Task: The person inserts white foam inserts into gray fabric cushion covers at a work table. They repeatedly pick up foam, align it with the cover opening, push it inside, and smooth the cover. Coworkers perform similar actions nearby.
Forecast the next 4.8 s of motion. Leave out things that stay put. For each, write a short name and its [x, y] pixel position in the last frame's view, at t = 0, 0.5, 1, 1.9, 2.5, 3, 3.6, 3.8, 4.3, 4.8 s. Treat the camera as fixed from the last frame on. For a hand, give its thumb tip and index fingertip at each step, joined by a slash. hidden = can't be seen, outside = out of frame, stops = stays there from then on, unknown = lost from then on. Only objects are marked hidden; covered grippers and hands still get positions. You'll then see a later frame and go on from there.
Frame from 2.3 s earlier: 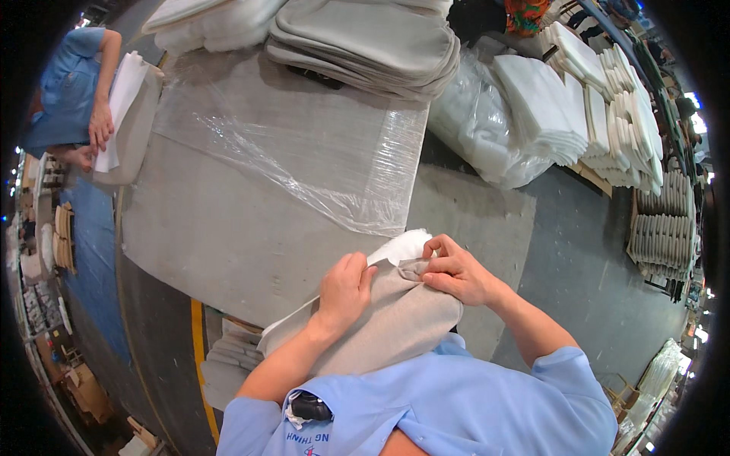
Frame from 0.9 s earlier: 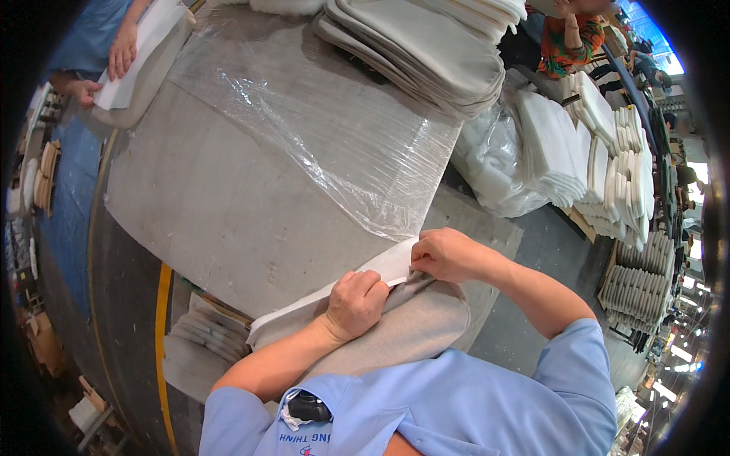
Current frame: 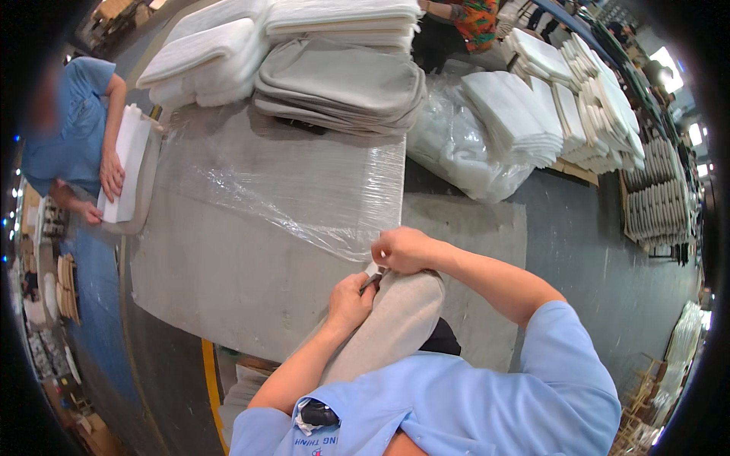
gray cushion cover with white foam insert: [386, 325] [386, 318] [391, 322] [401, 327] [393, 326] [396, 330] [391, 333] [386, 327] stops
left hand: [377, 284]/[371, 286] [380, 285]/[376, 286] [380, 290]/[370, 292] [384, 288]/[380, 289] [375, 297]/[367, 300] [380, 295]/[370, 298] [388, 289]/[378, 292] [384, 284]/[374, 287] [391, 284]/[378, 288] [399, 280]/[387, 281]
right hand: [381, 256]/[378, 253] [413, 270]/[399, 265] [416, 271]/[397, 268] [438, 277]/[400, 289] [423, 275]/[399, 285] [420, 290]/[400, 300] [416, 288]/[398, 296] [414, 287]/[396, 294] [413, 292]/[396, 299] [409, 290]/[396, 296]

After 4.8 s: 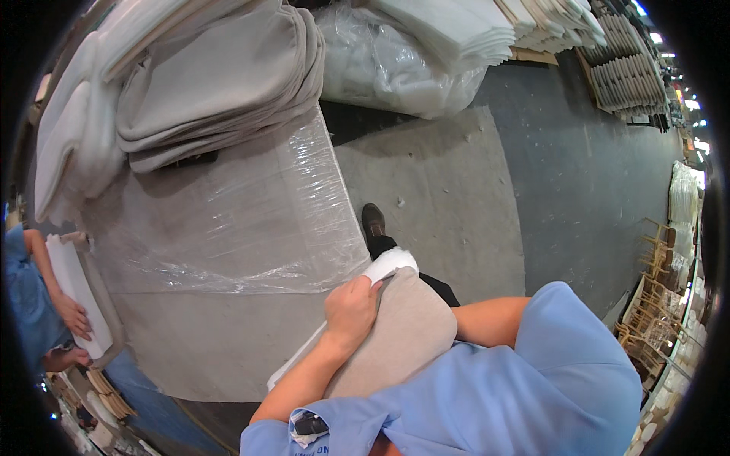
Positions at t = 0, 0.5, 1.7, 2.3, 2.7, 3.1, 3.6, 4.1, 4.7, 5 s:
left hand: [380, 285]/[368, 292] [375, 289]/[366, 290] [380, 293]/[370, 297] [385, 287]/[378, 286] [401, 290]/[387, 295] [400, 292]/[388, 296] [399, 271]/[390, 274] [389, 264]/[381, 267] [390, 279]/[374, 283] [388, 272]/[375, 275]
right hand: [397, 279]/[386, 287] [396, 259]/[394, 256] [395, 268]/[401, 271] [393, 273]/[402, 271] [405, 281]/[409, 278] [406, 280]/[412, 275] [401, 266]/[407, 266] [391, 265]/[394, 265] [395, 273]/[402, 271] [392, 265]/[400, 266]

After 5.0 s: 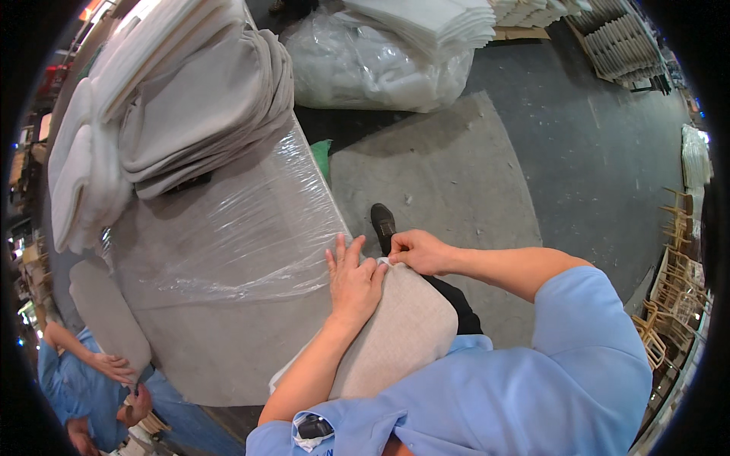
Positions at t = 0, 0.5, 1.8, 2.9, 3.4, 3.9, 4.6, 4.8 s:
gray cushion cover with white foam insert: [388, 335] [393, 332] [382, 336] [372, 332] [374, 325] [349, 325] [371, 330] [373, 330]
left hand: [385, 269]/[373, 273] [387, 259]/[379, 266] [390, 275]/[394, 266] [400, 276]/[404, 267] [384, 298]/[390, 280] [380, 291]/[386, 280] [359, 302]/[369, 291] [356, 304]/[366, 292]
right hand: [390, 262]/[398, 262] [388, 262]/[395, 262] [416, 222]/[385, 231] [401, 223]/[392, 227] [397, 265]/[413, 265] [386, 240]/[393, 254] [406, 205]/[381, 221] [424, 218]/[413, 236]

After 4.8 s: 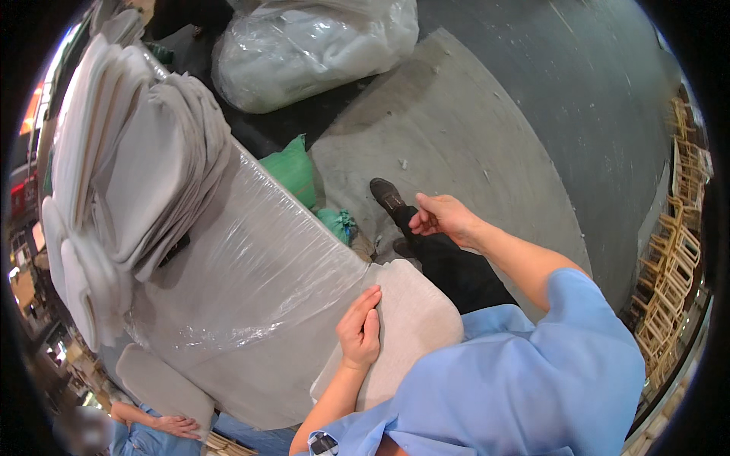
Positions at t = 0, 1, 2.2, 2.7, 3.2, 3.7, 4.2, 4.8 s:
gray cushion cover with white foam insert: [397, 331] [397, 330] [395, 318] [383, 329] [373, 340] [367, 342] [370, 335] [365, 329]
left hand: [372, 311]/[378, 295] [374, 310]/[380, 294] [379, 299]/[382, 285] [341, 367]/[328, 347] [337, 408]/[324, 400] [322, 409]/[309, 396] [323, 405]/[309, 391] outside
right hand: [415, 194]/[411, 215] [397, 227]/[393, 240] [366, 216]/[367, 241] [381, 245]/[381, 230] [384, 256]/[385, 231] [379, 262]/[381, 250] [381, 256]/[383, 240] [377, 275]/[364, 220]

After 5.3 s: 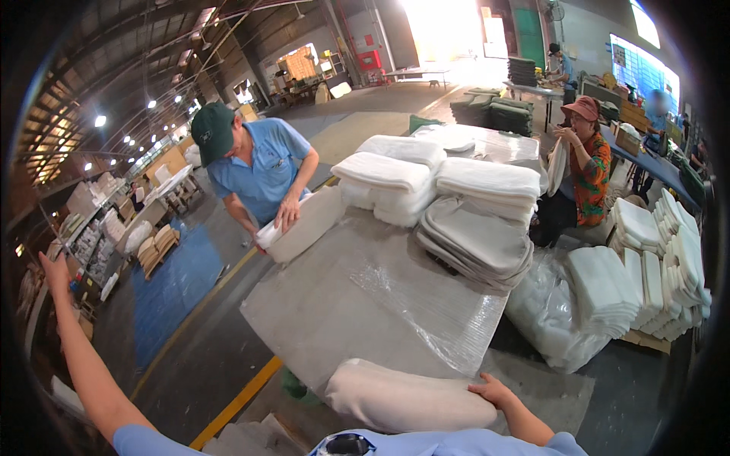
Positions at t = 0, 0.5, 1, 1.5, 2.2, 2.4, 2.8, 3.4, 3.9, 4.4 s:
gray cushion cover with white foam insert: [408, 399] [408, 405] [409, 402] [413, 402] [398, 404] [403, 391] [406, 378] [428, 374] [394, 413] [415, 405]
left hand: [43, 226]/[20, 224] [74, 220]/[65, 213] [342, 378]/[342, 369] [342, 376]/[345, 369] [323, 378]/[343, 375] [328, 373]/[348, 365] [388, 377]/[401, 378] [410, 338]/[428, 349] [409, 391]/[404, 402] [413, 395]/[407, 393]
right hand: [461, 388]/[477, 374] [461, 389]/[473, 379] [462, 389]/[473, 382] [462, 389]/[472, 381] [426, 404]/[430, 373] [397, 428]/[385, 381] [418, 394]/[411, 353] [447, 412]/[455, 371] [419, 437]/[428, 419] [426, 433]/[435, 427]

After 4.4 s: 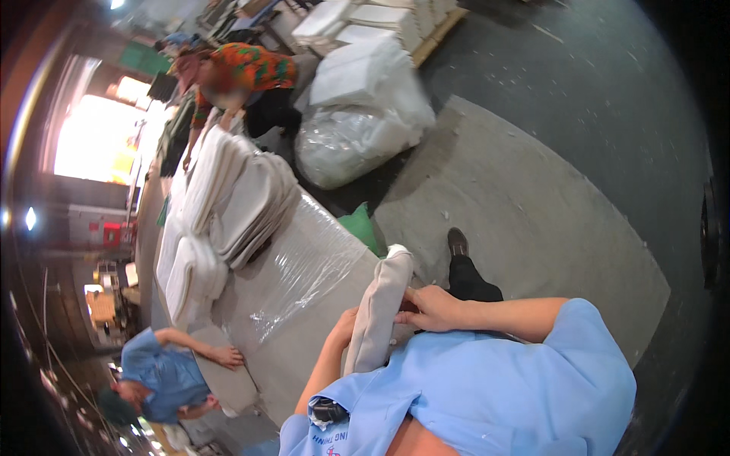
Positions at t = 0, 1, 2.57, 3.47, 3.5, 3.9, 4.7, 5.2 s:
gray cushion cover with white foam insert: [378, 313] [380, 311] [391, 290] [389, 293] [388, 294] [389, 290] [373, 305] [371, 309]
left hand: [374, 309]/[377, 311] [383, 264]/[388, 263] [382, 242]/[396, 272] [373, 240]/[391, 273] [373, 240]/[391, 273] [373, 238]/[392, 271] [410, 268]/[406, 267] [401, 274]/[396, 271]
right hand: [396, 319]/[401, 303] [408, 284]/[405, 277] [412, 276]/[408, 272] [405, 278]/[403, 284] [405, 279]/[403, 285] [407, 279]/[407, 280] [401, 291]/[404, 284] [404, 280]/[400, 288]

